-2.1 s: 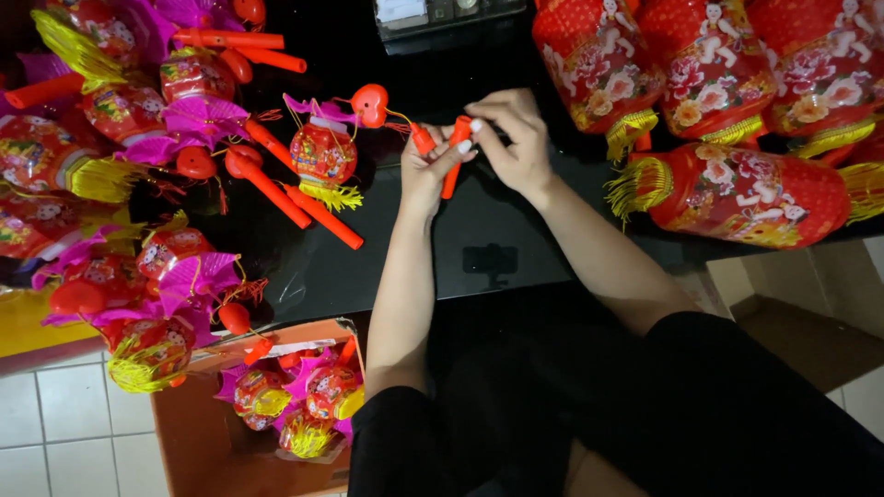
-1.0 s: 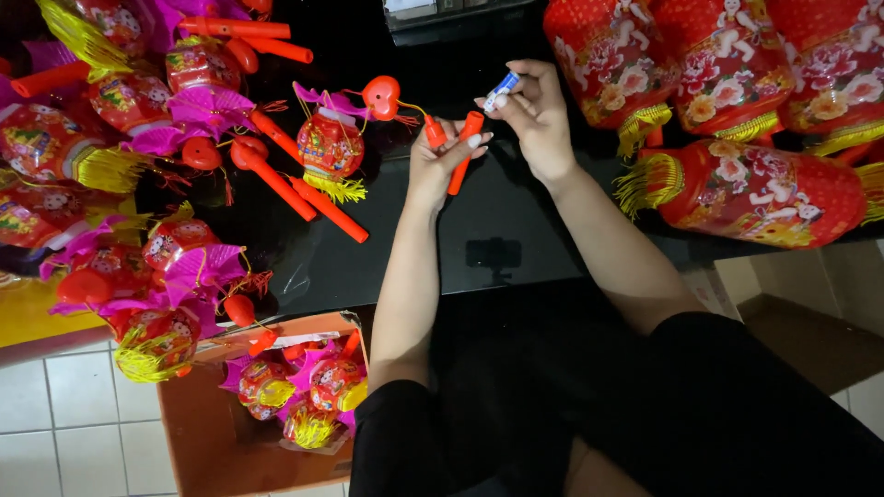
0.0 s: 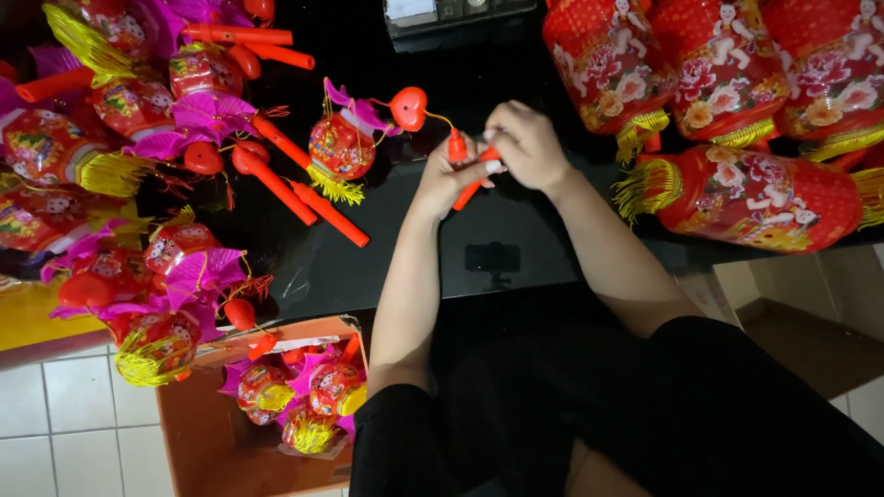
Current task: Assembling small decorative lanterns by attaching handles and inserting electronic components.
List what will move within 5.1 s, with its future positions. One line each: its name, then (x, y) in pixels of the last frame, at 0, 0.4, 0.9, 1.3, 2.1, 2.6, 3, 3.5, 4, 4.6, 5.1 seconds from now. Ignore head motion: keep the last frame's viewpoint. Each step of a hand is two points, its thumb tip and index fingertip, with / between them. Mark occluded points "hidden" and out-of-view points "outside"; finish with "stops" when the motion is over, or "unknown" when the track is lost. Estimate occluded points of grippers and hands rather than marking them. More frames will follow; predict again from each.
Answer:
small red lantern with magenta top and yellow tassel: (343, 144) (327, 143) (323, 144) (330, 151) stops
red plastic handle tube: (475, 178) (454, 147) (463, 146) (469, 140) (470, 139) (466, 140) (472, 140) (472, 139) (475, 155) (491, 163) (489, 166)
blue and white battery: (490, 137) (446, 106) hidden hidden hidden hidden hidden hidden hidden hidden hidden
left hand: (495, 165)/(473, 159) (456, 130)/(441, 145) (412, 120)/(435, 112) (445, 124)/(448, 115) (447, 128)/(442, 111) (451, 130)/(449, 116) (450, 133)/(443, 114) (458, 129)/(450, 114) (453, 134)/(450, 122) (457, 138)/(456, 119) (454, 143)/(452, 120)
right hand: (491, 132)/(487, 132) (451, 168)/(465, 95) (449, 155)/(444, 126) (459, 146)/(460, 122) (462, 152)/(464, 118) (468, 136)/(459, 123) (462, 156)/(467, 133) (461, 153)/(470, 124) (467, 144)/(460, 128) (473, 141)/(466, 148) (471, 148)/(465, 146)

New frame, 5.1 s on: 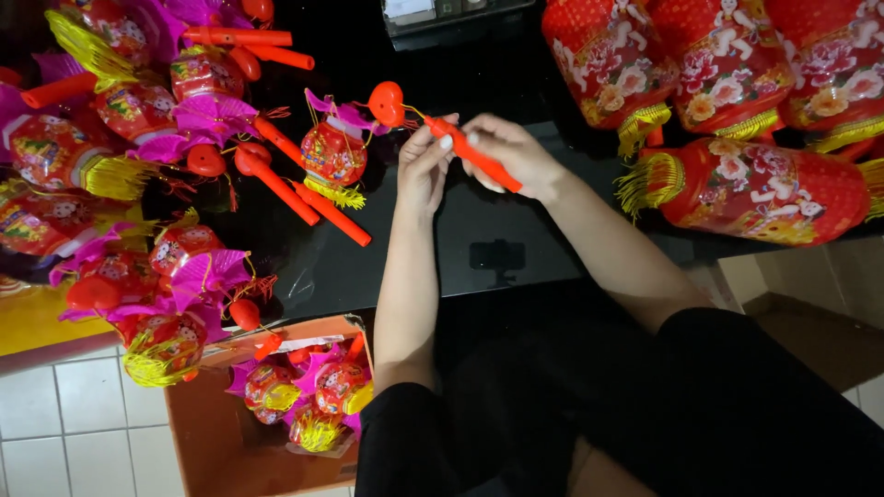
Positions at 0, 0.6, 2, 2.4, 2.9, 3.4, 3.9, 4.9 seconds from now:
small red lantern with magenta top and yellow tassel: (333, 152) (343, 157) (383, 136) (457, 138) (461, 120) stops
red plastic handle tube: (488, 164) (486, 172) (505, 140) (505, 133) (513, 124) (508, 108) (512, 105) (505, 113)
left hand: (452, 142)/(450, 119) (455, 163)/(464, 134) (412, 138)/(362, 118) (429, 138)/(425, 134) (425, 109)/(439, 97) (426, 109)/(433, 89) (441, 118)/(447, 88) (441, 107)/(436, 92)
right hand: (469, 147)/(463, 145) (473, 151)/(466, 170) (493, 110)/(480, 119) (502, 101)/(487, 103) (510, 86)/(491, 88) (512, 64)/(476, 76) (510, 65)/(490, 81) (501, 75)/(479, 85)

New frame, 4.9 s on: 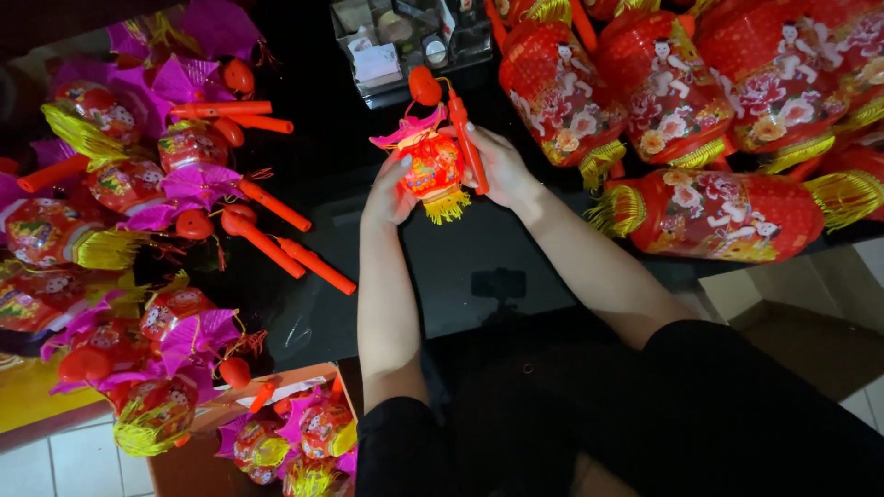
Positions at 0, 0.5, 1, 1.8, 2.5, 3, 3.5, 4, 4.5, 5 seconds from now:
small red lantern with magenta top and yellow tassel: (431, 164) (431, 168) (430, 169) (427, 170) (426, 200) (422, 173) (417, 176) (446, 253) (427, 242) (413, 219)
red plastic handle tube: (472, 159) (475, 160) (474, 158) (474, 161) (473, 190) (476, 173) (472, 174) (487, 207) (496, 213) (501, 210)
left hand: (414, 156)/(411, 141) (421, 161)/(416, 141) (419, 159)/(414, 141) (417, 161)/(424, 137) (416, 203)/(431, 175) (435, 201)/(431, 156) (446, 201)/(424, 159) (464, 254)/(424, 216) (455, 265)/(437, 213) (412, 214)/(400, 196)
right hand: (464, 125)/(446, 135) (469, 129)/(453, 140) (470, 127)/(455, 142) (464, 132)/(449, 137) (458, 155)/(447, 154) (458, 144)/(453, 144) (460, 156)/(454, 145) (484, 248)/(482, 224) (484, 228)/(489, 202) (501, 174)/(471, 179)

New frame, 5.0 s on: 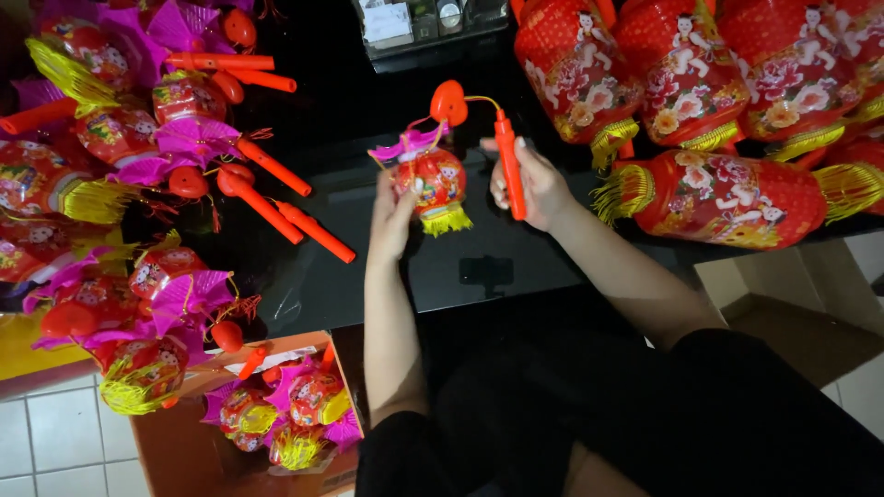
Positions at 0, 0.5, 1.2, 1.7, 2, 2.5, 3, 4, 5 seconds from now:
small red lantern with magenta top and yellow tassel: (430, 178) (341, 135) stops
red plastic handle tube: (512, 181) (510, 185) (507, 180) (493, 160) (497, 157) (500, 155) (499, 156) (477, 175) (466, 163)
left hand: (421, 180)/(408, 162) (472, 193)/(468, 196) (480, 144)/(490, 136) (467, 142)/(467, 130) (453, 136)/(457, 127) (443, 138)/(447, 124) (441, 136)/(445, 123) (426, 126)/(447, 125) (437, 128)/(455, 126)
right hand: (515, 143)/(483, 148) (502, 158)/(484, 167) (495, 158)/(483, 159) (482, 172)/(481, 146) (496, 161)/(495, 151) (499, 162)/(504, 158) (501, 164)/(495, 147) (468, 182)/(472, 159) (458, 166)/(460, 143)

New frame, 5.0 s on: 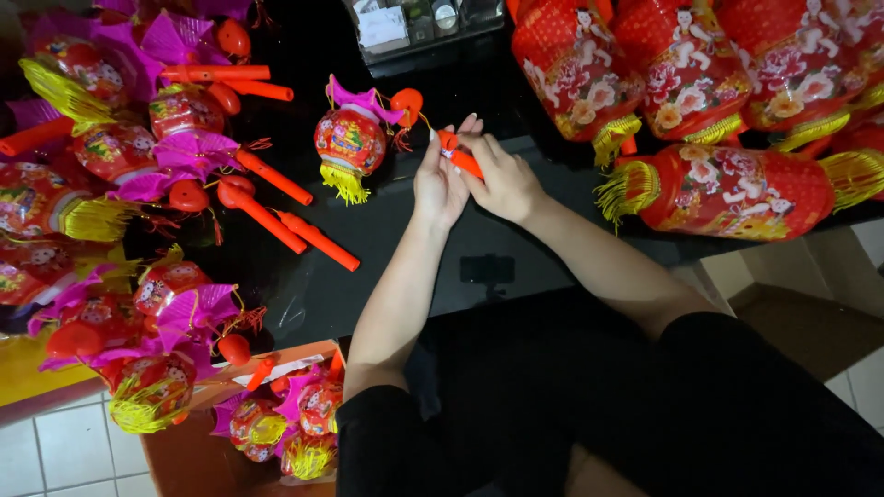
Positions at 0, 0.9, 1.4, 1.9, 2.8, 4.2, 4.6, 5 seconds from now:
small red lantern with magenta top and yellow tassel: (349, 141) (349, 141) (349, 141) (349, 141) (349, 141) (320, 143) (328, 147) (325, 167)
red plastic handle tube: (468, 164) (489, 146) (458, 155) (470, 156) (473, 152) (481, 172) (483, 170) (469, 163)
blue and white battery: (447, 153) (467, 120) stops
left hand: (437, 129)/(456, 127) (446, 137)/(445, 122) (418, 129)/(420, 118) (423, 130)/(423, 116) (435, 129)/(429, 113) (450, 144)/(446, 131) (458, 163)/(452, 150) (446, 182)/(426, 202)
right hand: (460, 167)/(462, 144) (476, 143)/(479, 123) (464, 166)/(464, 166) (473, 159)/(470, 150) (467, 161)/(468, 145) (472, 160)/(467, 166) (476, 166)/(476, 169) (469, 174)/(461, 157)

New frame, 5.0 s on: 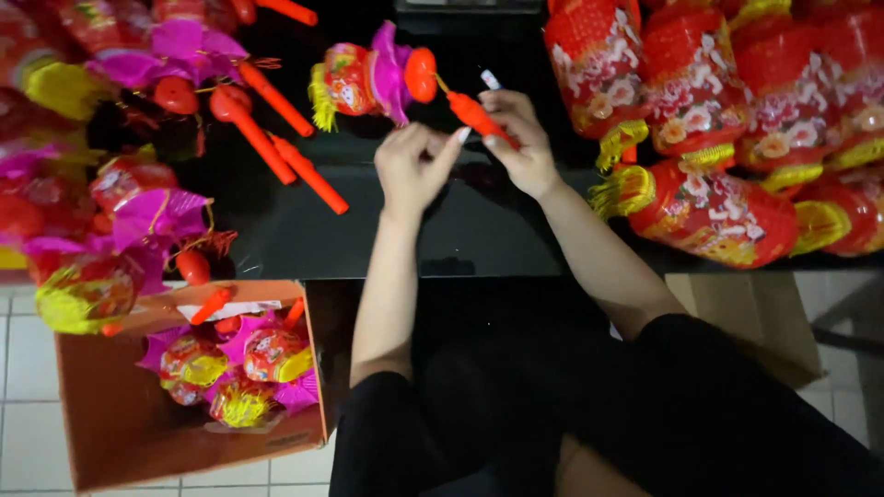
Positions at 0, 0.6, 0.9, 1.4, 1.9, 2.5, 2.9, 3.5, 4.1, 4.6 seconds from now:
small red lantern with magenta top and yellow tassel: (358, 79) (342, 243) (262, 335) (243, 327) (266, 347) stops
red plastic handle tube: (489, 127) (376, 207) (240, 300) (235, 291) (275, 301) stops
small red lantern with magenta top and yellow tassel: (108, 25) hidden hidden hidden hidden hidden (214, 12) (482, 103) (472, 94) (471, 89)
left hand: (467, 136)/(442, 153) (367, 267)/(304, 241) (273, 341)/(237, 362) (269, 323)/(213, 358) (296, 174)/(245, 166) (185, 65)/(144, 53) outside (418, 63)/(430, 40) (446, 90)/(458, 65) (454, 105)/(440, 63)
right hand: (488, 137)/(484, 118) (378, 221)/(353, 198) (254, 313)/(224, 287) (273, 315)/(246, 316) (399, 128)/(394, 109) (456, 104)/(468, 71) (445, 128)/(475, 70) (467, 151)/(531, 69) (454, 127)/(501, 64) (447, 123)/(494, 62)

